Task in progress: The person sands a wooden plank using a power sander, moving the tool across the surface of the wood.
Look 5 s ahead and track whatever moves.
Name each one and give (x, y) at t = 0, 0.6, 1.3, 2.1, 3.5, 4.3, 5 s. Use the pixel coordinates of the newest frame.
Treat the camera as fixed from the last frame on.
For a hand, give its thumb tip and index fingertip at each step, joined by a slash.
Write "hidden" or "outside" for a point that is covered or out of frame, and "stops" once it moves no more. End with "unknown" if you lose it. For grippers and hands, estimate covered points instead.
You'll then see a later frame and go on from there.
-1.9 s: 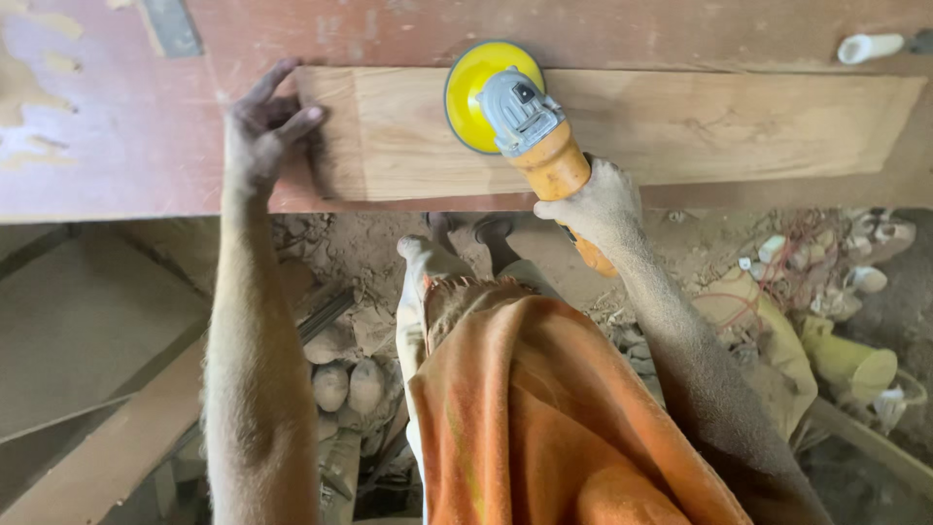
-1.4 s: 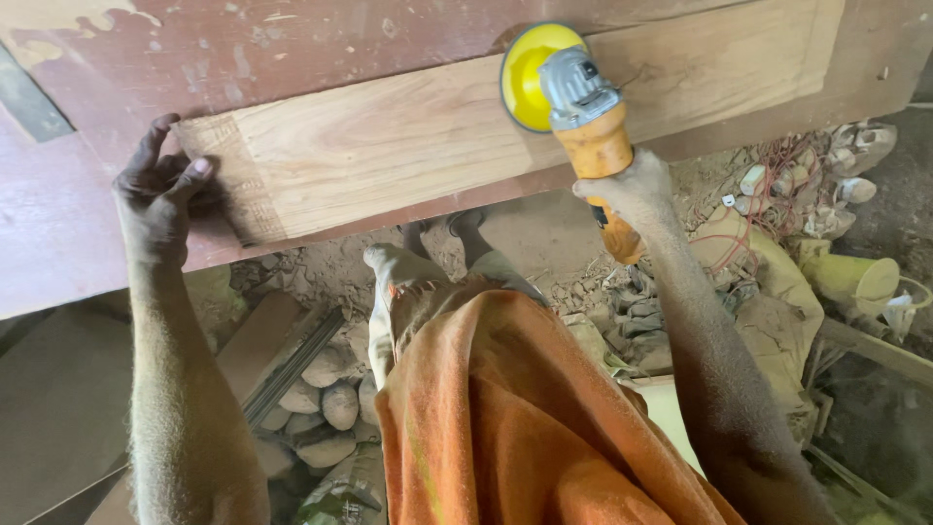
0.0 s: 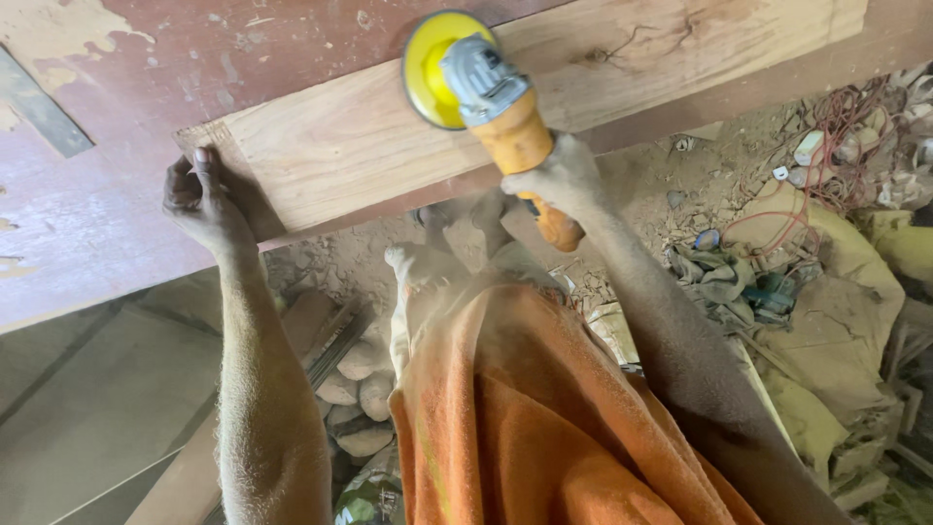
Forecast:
left hand: (201, 152)/(210, 157) (200, 150)/(214, 156) (200, 141)/(218, 149) (185, 142)/(207, 151) (185, 138)/(158, 119) (197, 136)/(184, 119) (213, 142)/(188, 104)
right hand: (505, 183)/(517, 159) (541, 208)/(560, 181) (608, 199)/(620, 173) (505, 252)/(522, 217) (528, 223)/(537, 199) (490, 225)/(513, 189) (542, 219)/(550, 179)

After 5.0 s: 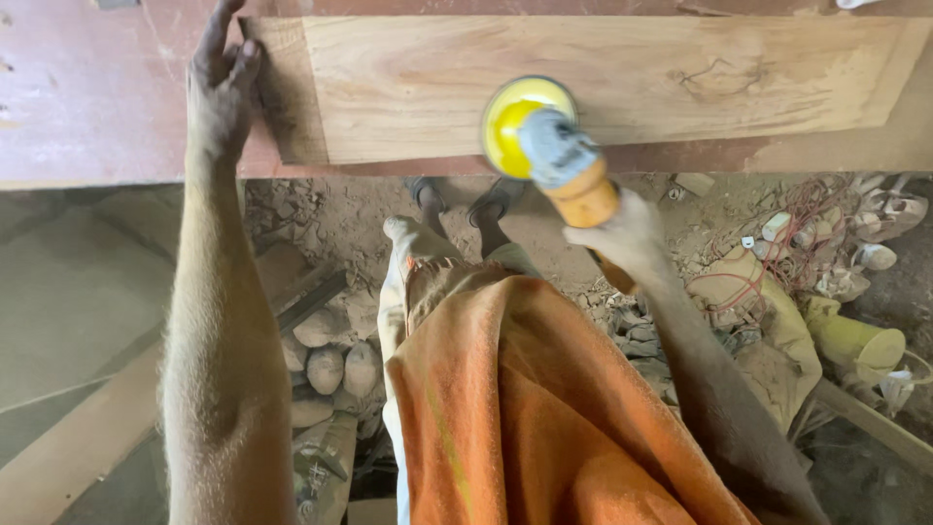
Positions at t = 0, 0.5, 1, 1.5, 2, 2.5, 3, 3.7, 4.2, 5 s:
left hand: (252, 56)/(236, 7) (255, 29)/outside (258, 37)/(262, 6) (251, 13)/(265, 4) (259, 19)/outside (261, 13)/(276, 5) (258, 26)/(269, 12) (250, 17)/(260, 1) (239, 22)/(254, 11) (244, 24)/(255, 25)
right hand: (569, 235)/(586, 198) (467, 218)/(489, 166) (584, 211)/(614, 180) (454, 200)/(472, 138) (533, 203)/(562, 167) (448, 180)/(476, 133) (557, 176)/(582, 152) (663, 178)/(676, 160) (520, 188)/(537, 166) (640, 213)/(657, 187)

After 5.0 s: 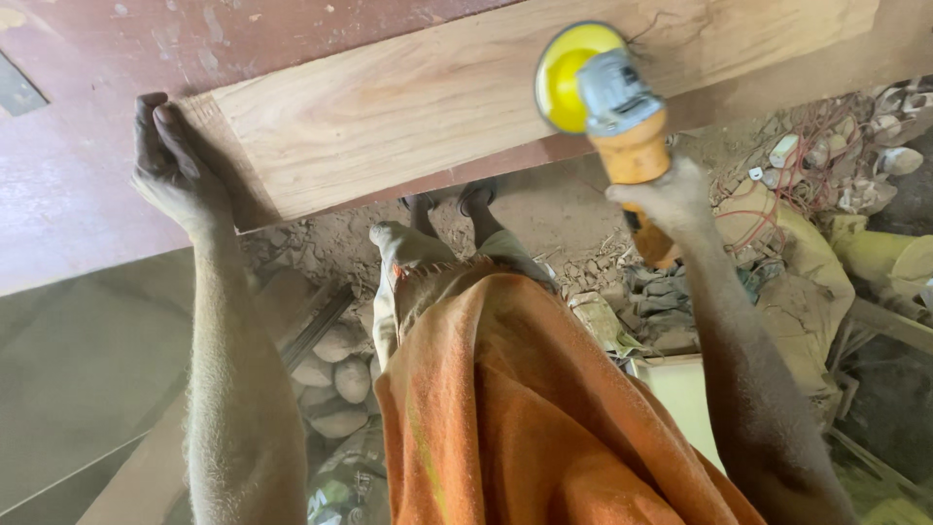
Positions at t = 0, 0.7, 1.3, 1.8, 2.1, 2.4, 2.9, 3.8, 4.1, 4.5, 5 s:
left hand: (155, 111)/(168, 105) (144, 100)/(162, 89) (140, 110)/(159, 93) (136, 113)/(160, 104) (136, 111)/(157, 95) (141, 104)/(166, 95) (136, 102)/(163, 91) (149, 116)/(93, 85) (150, 94)/(84, 56) (149, 83)/(88, 46) (147, 81)/(101, 45)
right hand: (611, 193)/(625, 161) (511, 239)/(524, 209) (523, 259)/(548, 215) (622, 238)/(636, 211) (626, 219)/(635, 195) (509, 251)/(510, 219) (512, 257)/(531, 219) (649, 152)/(662, 125) (587, 135)/(603, 109) (491, 166)/(519, 125) (579, 148)/(601, 131)

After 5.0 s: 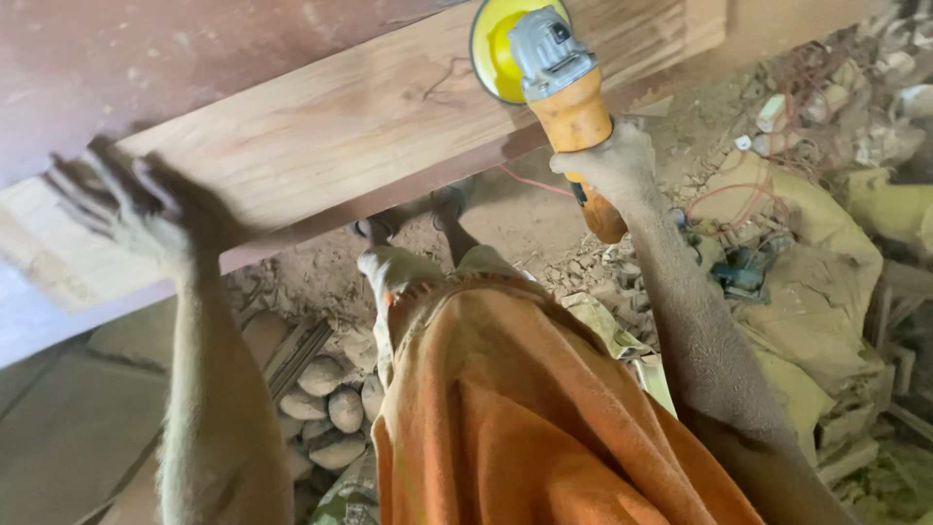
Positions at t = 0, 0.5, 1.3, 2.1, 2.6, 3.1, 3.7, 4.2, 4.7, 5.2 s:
left hand: (143, 162)/(100, 134) (131, 153)/(74, 136) (128, 163)/(68, 147) (128, 152)/(71, 135) (131, 150)/(78, 135) (121, 155)/(61, 142) (138, 159)/(86, 141) (145, 168)/(91, 140) (140, 159)/(84, 144) (137, 152)/(85, 137)
right hand: (556, 163)/(577, 143) (657, 111)/(672, 95) (570, 192)/(579, 167) (579, 227)/(602, 195) (679, 180)/(692, 159) (579, 227)/(586, 201) (462, 266)/(467, 232) (559, 258)/(580, 216) (661, 209)/(670, 189) (692, 173)/(707, 149)

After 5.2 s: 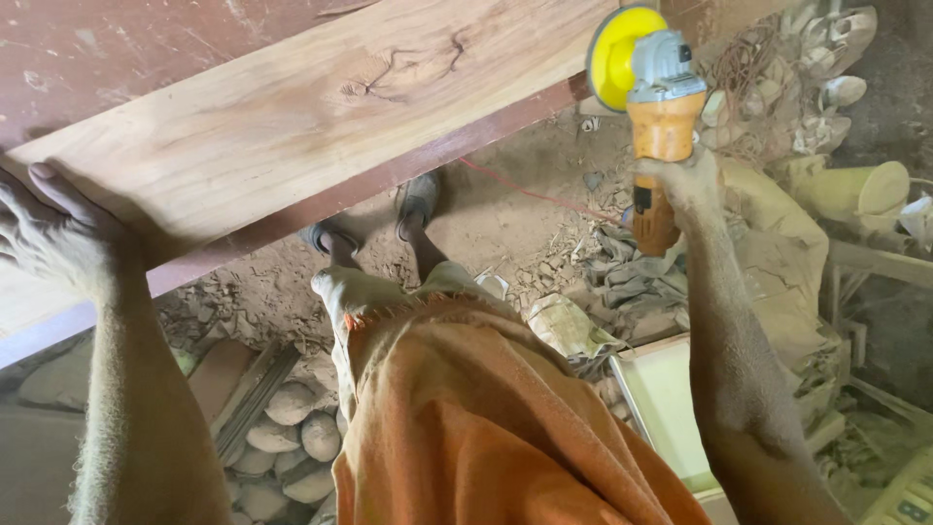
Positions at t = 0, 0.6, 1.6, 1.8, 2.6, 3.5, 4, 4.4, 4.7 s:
left hand: (37, 173)/outside (39, 172)/outside (62, 180)/outside (69, 178)/(7, 147) (60, 177)/outside (55, 199)/(16, 169) (12, 223)/outside outside outside
right hand: (641, 163)/(654, 139) (512, 223)/(519, 195) (504, 197)/(523, 165) (532, 191)/(546, 164) (430, 221)/(444, 194) (406, 236)/(425, 201) (548, 144)/(566, 129) (563, 133)/(576, 117) (522, 142)/(542, 127)

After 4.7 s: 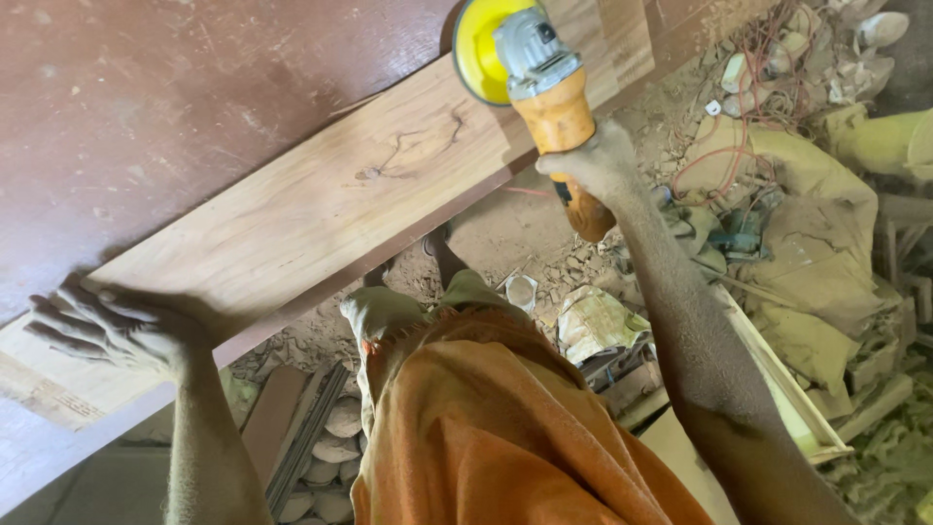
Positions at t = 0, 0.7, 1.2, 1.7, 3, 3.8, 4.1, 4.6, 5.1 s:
left hand: (102, 296)/(49, 278) (109, 291)/(63, 270) (78, 301)/(47, 283) (90, 277)/(24, 264) (131, 245)/(62, 232) (133, 247)/(73, 230) (134, 242)/(82, 227) (132, 250)/(79, 232) (133, 248)/(71, 233)
right hand: (543, 161)/(561, 142) (451, 251)/(460, 215) (594, 192)/(606, 171) (614, 172)/(625, 147) (622, 208)/(638, 188) (456, 275)/(464, 238) (539, 190)/(553, 164) (595, 136)/(610, 109) (528, 170)/(543, 147)

